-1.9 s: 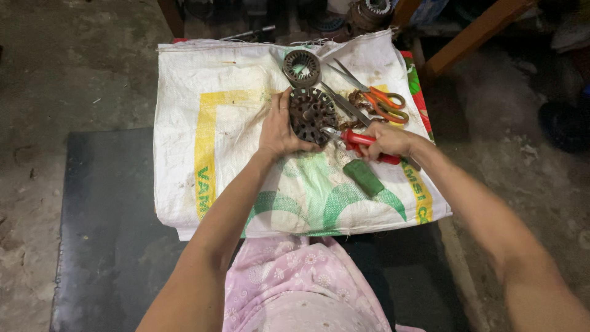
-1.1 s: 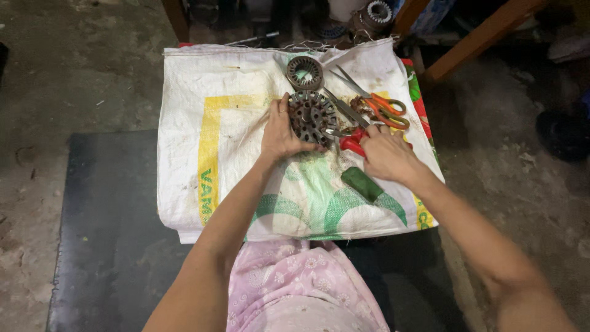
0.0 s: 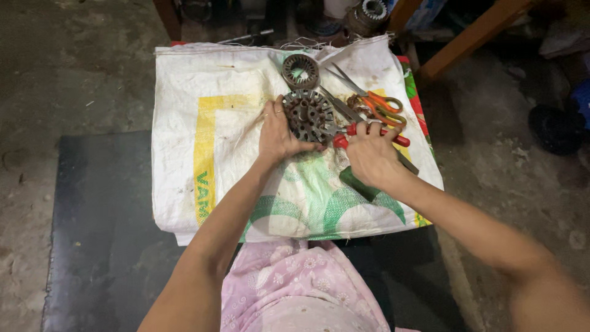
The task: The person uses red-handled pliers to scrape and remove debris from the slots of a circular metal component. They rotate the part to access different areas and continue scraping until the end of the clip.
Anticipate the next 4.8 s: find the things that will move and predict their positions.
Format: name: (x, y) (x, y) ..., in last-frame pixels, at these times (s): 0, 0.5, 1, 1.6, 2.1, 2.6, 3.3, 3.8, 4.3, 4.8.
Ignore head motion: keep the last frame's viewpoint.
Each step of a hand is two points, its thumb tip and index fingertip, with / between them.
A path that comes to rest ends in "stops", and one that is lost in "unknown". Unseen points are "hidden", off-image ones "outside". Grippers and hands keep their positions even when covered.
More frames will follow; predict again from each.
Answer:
red-handled pliers: (354, 136) (354, 139) (351, 146) (350, 151) (353, 151) (355, 141) (350, 142) (348, 144) (353, 144) (346, 152)
right hand: (358, 153)/(363, 145) (356, 156)/(364, 142) (358, 163)/(362, 154) (362, 166)/(363, 160) (366, 167)/(362, 167) (369, 163)/(367, 149) (355, 165)/(361, 147) (353, 163)/(356, 152) (365, 163)/(364, 162) (358, 157)/(345, 157)

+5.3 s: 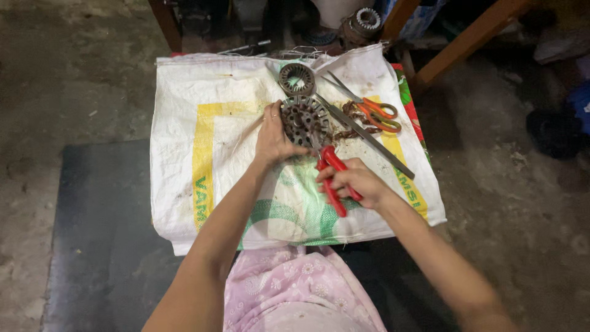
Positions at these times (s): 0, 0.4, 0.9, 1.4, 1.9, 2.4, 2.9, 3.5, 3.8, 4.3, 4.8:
red-handled pliers: (331, 166) (356, 142) (352, 142) stops
right hand: (337, 184)/(323, 178) (368, 162)/(367, 144) (364, 169)/(365, 143) (354, 158)/(358, 141) (355, 159)/(354, 150) (360, 163)/(359, 156) (368, 163)/(361, 159) (360, 161)/(359, 146) (358, 156)/(360, 142) (361, 161)/(362, 145) (354, 165)/(358, 143)

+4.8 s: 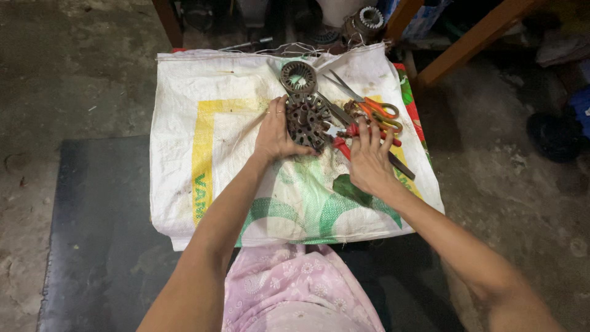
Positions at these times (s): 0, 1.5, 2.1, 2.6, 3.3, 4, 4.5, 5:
left hand: (314, 157)/(283, 95) (318, 153)/(283, 89) (320, 142)/(288, 94) (315, 139)/(290, 100) stops
right hand: (355, 162)/(360, 140) (357, 163)/(362, 149) (365, 156)/(362, 147) (364, 158)/(362, 145) (357, 158)/(356, 139) (368, 162)/(366, 147) (359, 162)/(362, 150) (372, 139)/(361, 125)

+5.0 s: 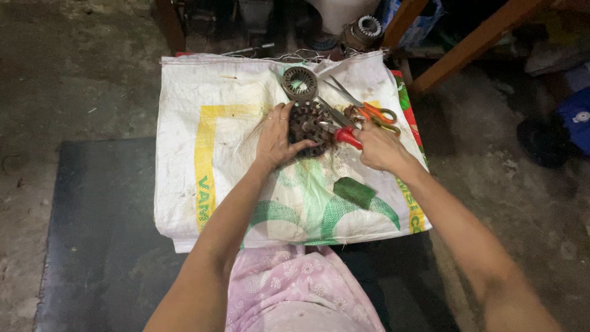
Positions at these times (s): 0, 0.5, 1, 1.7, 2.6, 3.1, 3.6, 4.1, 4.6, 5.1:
red-handled pliers: (350, 138) (370, 120) (351, 141) (358, 132) (353, 160) (354, 157) (352, 156) (351, 158) (358, 140) (368, 139)
large slotted circular metal stator: (310, 127) (311, 129) (311, 129) (311, 130) (308, 128) (309, 128) (309, 128) (314, 129) (315, 120) (319, 116)
left hand: (315, 145)/(290, 100) (311, 140)/(287, 101) (312, 137)/(289, 100) (308, 137)/(288, 102) (307, 135)/(290, 102) (308, 136)/(289, 102) (307, 136)/(290, 102) (314, 125)/(300, 101) (305, 132)/(301, 135) (308, 132)/(307, 134)
right hand: (372, 145)/(362, 132) (374, 143)/(370, 138) (369, 150)/(364, 147) (370, 154)/(367, 147) (364, 170)/(351, 172) (365, 168)/(353, 169) (361, 162)/(352, 166) (344, 168)/(349, 167) (353, 160)/(361, 157) (359, 151)/(363, 143)

